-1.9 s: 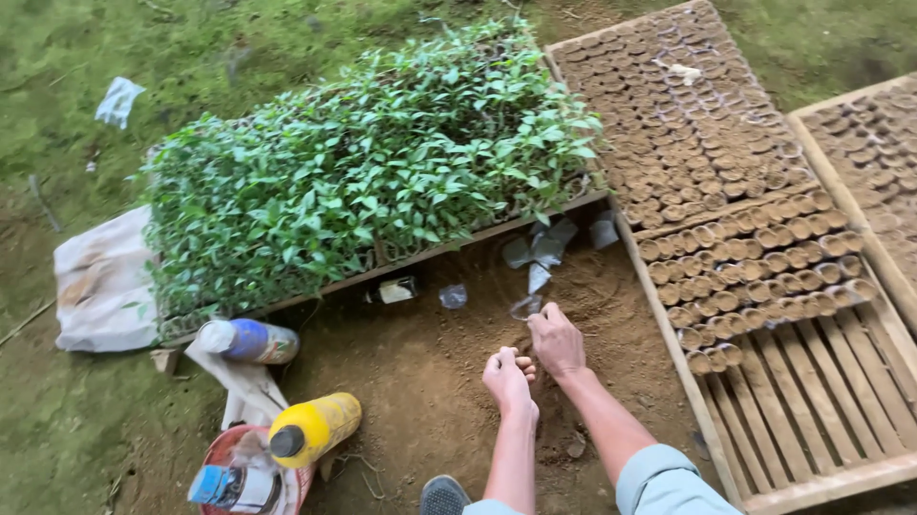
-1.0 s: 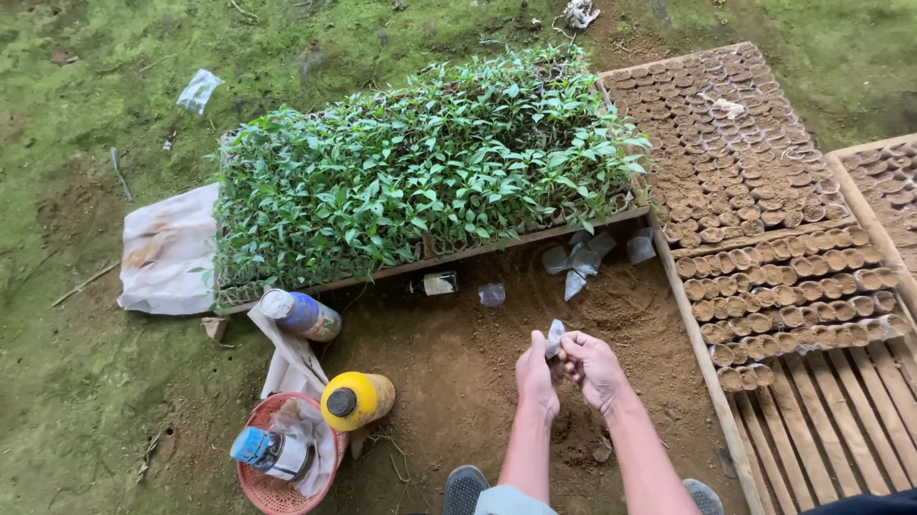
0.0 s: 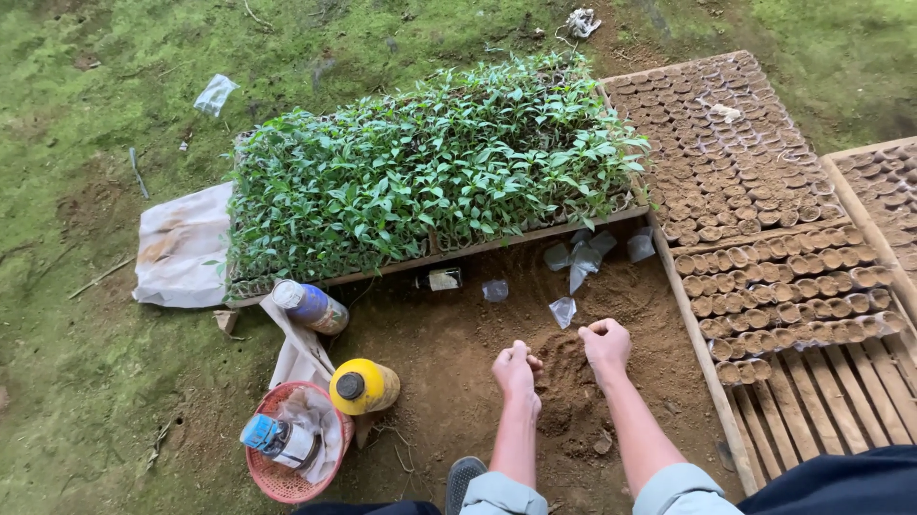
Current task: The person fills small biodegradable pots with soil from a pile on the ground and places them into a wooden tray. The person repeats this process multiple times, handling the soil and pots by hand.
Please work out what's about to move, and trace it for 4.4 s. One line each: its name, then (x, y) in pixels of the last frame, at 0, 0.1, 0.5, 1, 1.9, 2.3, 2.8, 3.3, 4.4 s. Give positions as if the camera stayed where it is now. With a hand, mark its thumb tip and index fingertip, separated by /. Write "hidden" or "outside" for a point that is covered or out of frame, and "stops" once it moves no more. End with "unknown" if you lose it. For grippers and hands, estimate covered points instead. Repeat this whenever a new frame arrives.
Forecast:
small clear plastic seedling pot: (563, 310) (563, 310) (559, 312) (552, 319) (547, 327) (546, 330) (540, 325) (539, 325) (503, 336)
left hand: (518, 343)/(526, 352) (513, 342)/(525, 353) (525, 350)/(532, 351) (550, 329)/(544, 326) (537, 327)/(540, 331) (538, 335)/(542, 339) (540, 332)/(541, 341) (539, 339)/(531, 331) (501, 343)/(504, 343)
right hand: (579, 332)/(586, 331) (580, 328)/(587, 330) (568, 316)/(564, 323) (558, 319)/(559, 326) (561, 316)/(562, 329) (566, 321)/(567, 331) (547, 336)/(549, 336) (545, 336)/(544, 337) (583, 308)/(606, 287)

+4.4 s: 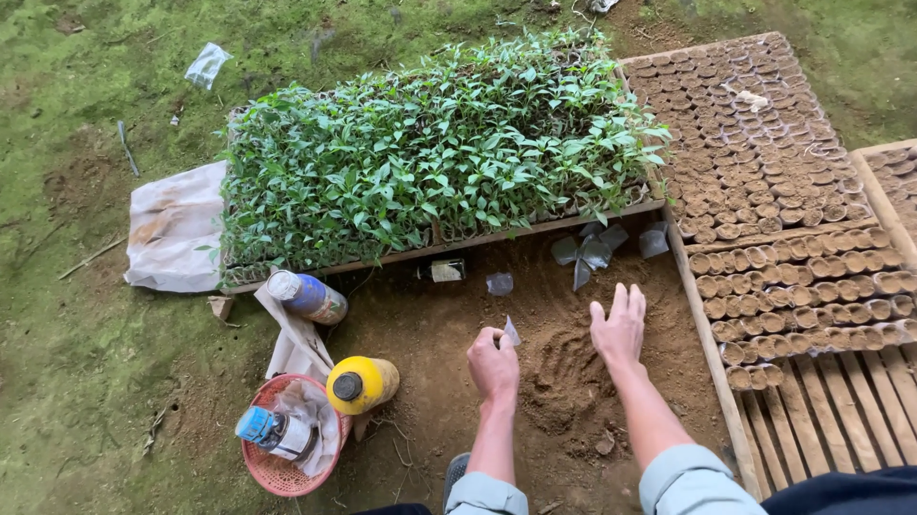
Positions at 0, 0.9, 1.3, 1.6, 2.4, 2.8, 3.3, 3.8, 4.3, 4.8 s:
small clear plastic seedling pot: (510, 333) (520, 333) (523, 332) (524, 333) (529, 339) (526, 336) (525, 336) (527, 339) (524, 327) (517, 326)
left hand: (508, 341)/(511, 342) (519, 340)/(521, 341) (526, 343)/(528, 341) (528, 341)/(530, 340) (527, 339)/(528, 337) (521, 337)/(522, 335) (513, 332)/(517, 335) (510, 327)/(514, 321) (510, 318)/(512, 312) (507, 313)/(508, 311)
right hand: (594, 307)/(620, 286) (532, 349)/(533, 338) (535, 340)/(531, 329) (536, 340)/(529, 326) (537, 336)/(540, 335) (532, 334)/(535, 323) (533, 330)/(541, 313) (542, 336)/(543, 326) (526, 332)/(523, 330) (515, 338)/(516, 337)

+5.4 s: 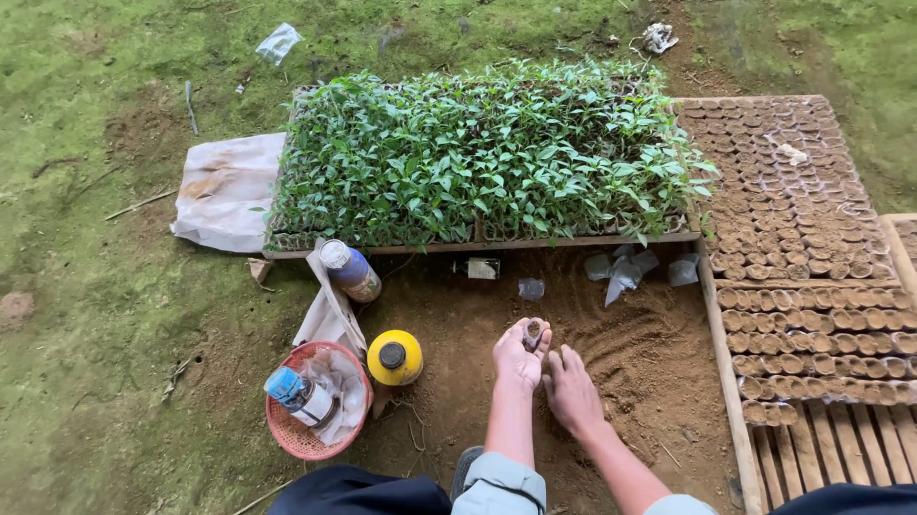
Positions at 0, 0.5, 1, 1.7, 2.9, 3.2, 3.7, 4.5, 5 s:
left hand: (514, 326)/(524, 319) (525, 322)/(535, 314) (527, 316)/(535, 309) (528, 318)/(537, 310) (521, 314)/(539, 309) (527, 311)/(541, 306) (530, 311)/(543, 305) (526, 323)/(542, 319) (529, 314)/(545, 309)
right hand: (547, 375)/(552, 352) (569, 378)/(564, 375) (560, 323)/(554, 313) (571, 327)/(557, 316) (575, 383)/(569, 377) (566, 317)/(563, 308) (560, 318)/(551, 309) (568, 383)/(573, 372) (570, 346)/(569, 337)

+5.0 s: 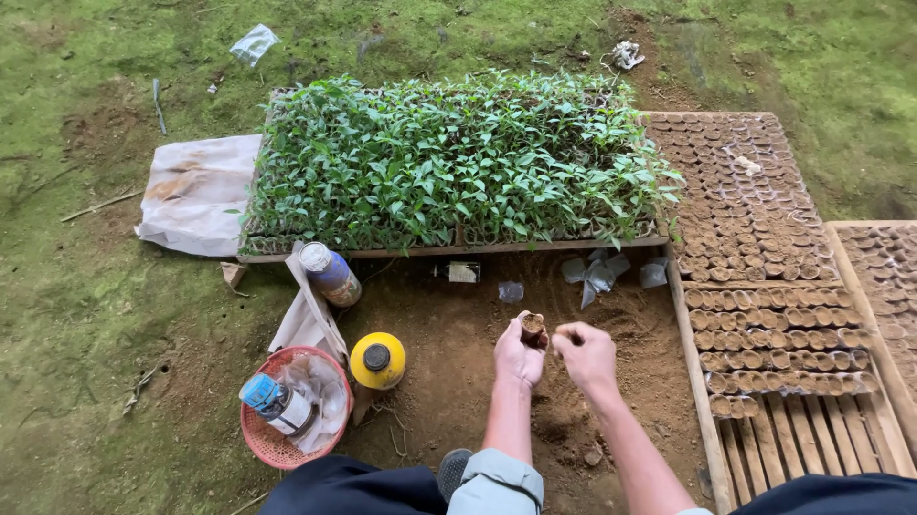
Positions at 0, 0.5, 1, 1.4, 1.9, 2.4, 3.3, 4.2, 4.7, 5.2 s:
small clear plastic seedling pot: (533, 329) (542, 327) (584, 343) (695, 370) (772, 389) (772, 388) (772, 401) stops
small clear plastic seedling pot: (589, 293) (589, 293) (589, 293) (589, 293) (589, 293) (589, 293) (592, 297) (583, 325) (584, 328) (589, 322)
left hand: (511, 316)/(526, 310) (524, 314)/(535, 309) (565, 328)/(573, 326) (669, 365)/(677, 362) (706, 382)/(706, 380) (697, 380)/(694, 377) (575, 349)/(585, 353) (580, 322)/(575, 320) (577, 328)/(580, 319) (586, 337)/(580, 314)
right hand: (551, 343)/(550, 335) (550, 318)/(558, 309) (598, 343)/(603, 337) (698, 369)/(698, 363) (767, 392)/(766, 387) (753, 382)/(757, 380) (599, 298)/(598, 300) (601, 318)/(594, 325) (589, 322)/(593, 329) (592, 321)/(589, 322)

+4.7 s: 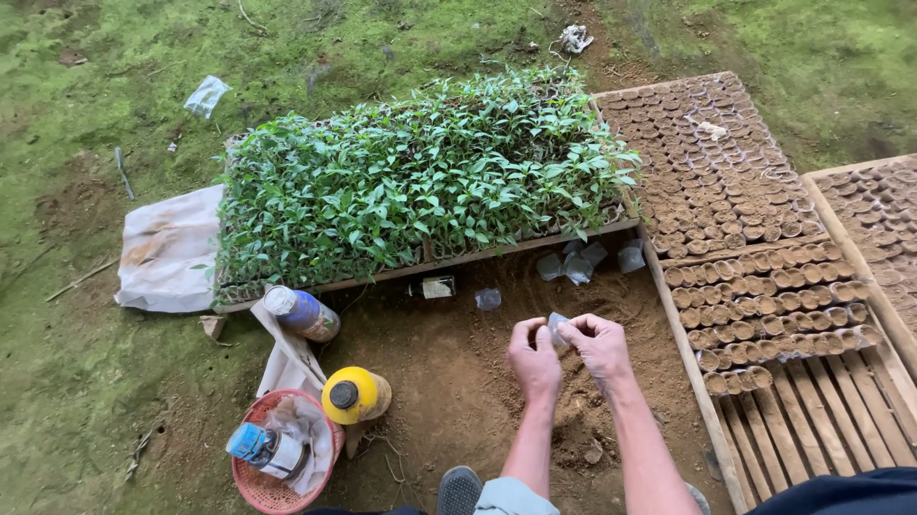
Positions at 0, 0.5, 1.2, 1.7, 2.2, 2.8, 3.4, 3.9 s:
small clear plastic seedling pot: (557, 329) (561, 322) (558, 321) (536, 327) (519, 337) (508, 332) (521, 329) (521, 332)
left hand: (547, 331)/(548, 322) (556, 339)/(547, 316) (555, 325)/(546, 321) (533, 333)/(536, 332) (513, 341)/(516, 340) (502, 338)/(507, 336) (515, 338)/(524, 340) (520, 338)/(527, 340)
right hand: (557, 323)/(562, 329) (559, 323)/(558, 323) (560, 317)/(558, 325) (565, 324)/(567, 327) (539, 337)/(547, 317) (541, 387)/(536, 390) (533, 335)/(528, 322) (538, 341)/(529, 323)

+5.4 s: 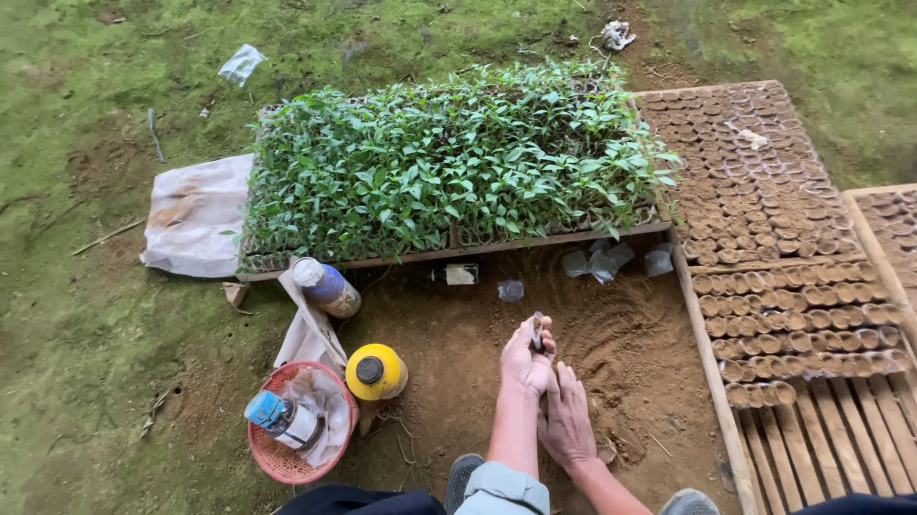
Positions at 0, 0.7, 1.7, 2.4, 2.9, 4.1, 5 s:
left hand: (526, 322)/(538, 317) (509, 323)/(517, 319) (505, 317)/(512, 316) (508, 319)/(515, 317) (515, 319)/(521, 318) (519, 316)/(523, 303) (526, 314)/(536, 302)
right hand: (533, 404)/(552, 367) (556, 364)/(559, 384) (554, 322)/(547, 316) (554, 324)/(544, 315) (544, 340)/(544, 337) (564, 368)/(556, 362) (543, 320)/(546, 308)

